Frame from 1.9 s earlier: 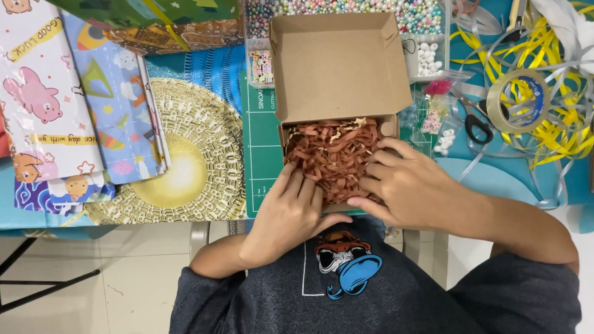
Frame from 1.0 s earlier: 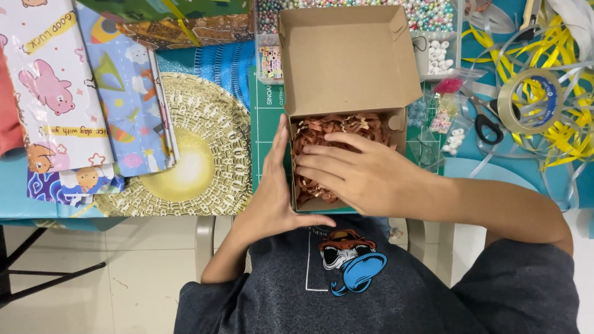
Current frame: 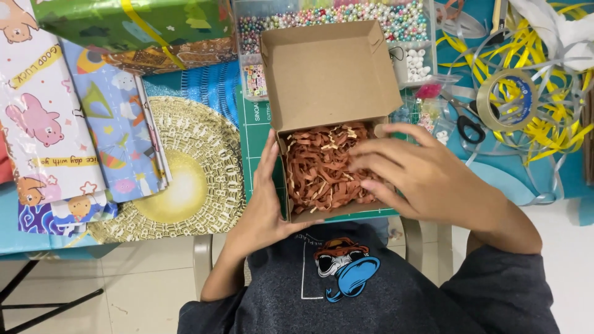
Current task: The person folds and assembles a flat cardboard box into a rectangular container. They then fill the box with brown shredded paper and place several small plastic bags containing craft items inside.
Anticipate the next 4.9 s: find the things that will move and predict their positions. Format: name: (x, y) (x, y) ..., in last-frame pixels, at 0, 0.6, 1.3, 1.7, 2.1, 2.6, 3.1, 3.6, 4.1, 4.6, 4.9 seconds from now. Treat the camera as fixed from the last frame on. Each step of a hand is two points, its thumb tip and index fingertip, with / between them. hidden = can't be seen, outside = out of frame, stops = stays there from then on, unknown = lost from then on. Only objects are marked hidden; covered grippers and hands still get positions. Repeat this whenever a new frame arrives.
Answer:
clear bag of small silver pieces: (415, 157) (415, 157) (415, 157) (419, 145) (350, 153) (355, 150) (359, 146) stops
bag of pink beads: (430, 91) (430, 91) (430, 91) (430, 91) (430, 91) (430, 91) (430, 91) (442, 88) (302, 172) (298, 159) (297, 160)
left hand: (325, 222)/(276, 146) (317, 223)/(285, 170) (316, 235)/(280, 184) (319, 224)/(283, 159) (321, 224)/(282, 162) (314, 232)/(280, 163) (312, 232)/(279, 164) (312, 231)/(274, 163) stops
right hand: (360, 184)/(349, 165) (443, 173)/(439, 156) (411, 163)/(434, 156) (435, 155)/(447, 149) (357, 154)/(356, 133) (369, 127)/(353, 131) (456, 81)/(453, 78) (454, 76)/(457, 75) (307, 166)/(302, 157) (316, 136)/(322, 123) (448, 61)/(450, 63)

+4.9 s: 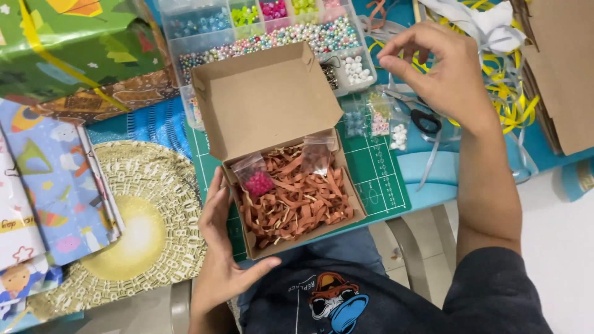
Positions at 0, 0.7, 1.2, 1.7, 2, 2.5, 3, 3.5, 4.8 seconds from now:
bag of letter beads: (380, 123) (381, 138) (267, 216) (277, 228) stops
bag of white beads: (399, 135) (399, 135) (399, 135) (397, 136) (396, 137) (399, 143) (329, 207) (339, 209) (339, 209)
bag of yellow beads: (379, 103) (379, 103) (379, 103) (379, 103) (379, 103) (379, 103) (379, 103) (378, 109) (407, 108)
right hand: (380, 59)/(382, 60) (394, 131)/(392, 127) (269, 220)/(279, 209) (339, 171)/(329, 168) (401, 134)/(396, 106) (405, 136)/(405, 128) (336, 206)/(335, 212) (390, 116)/(384, 110) (417, 99)/(418, 90)

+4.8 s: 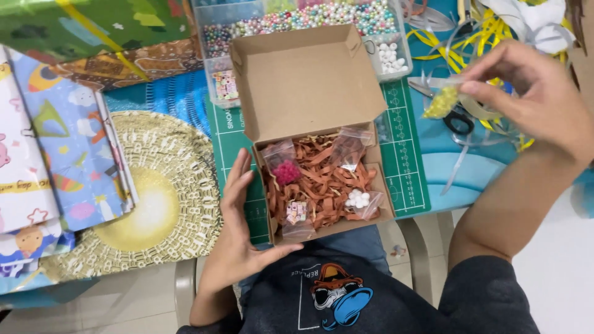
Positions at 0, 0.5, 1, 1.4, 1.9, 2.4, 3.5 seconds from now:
bag of yellow beads: (442, 101) (312, 161) (314, 156) stops
bag of blue beads: (381, 125) (381, 125) (381, 125) (383, 123) (386, 120) (393, 125) (313, 194)
left hand: (301, 248)/(254, 172) (300, 248)/(271, 177) stops
right hand: (457, 92)/(460, 83) (315, 153)/(328, 143) (421, 75)/(432, 79) (385, 149)/(376, 98) (381, 142)/(379, 98) (383, 154)/(394, 124) (349, 212)/(327, 210)

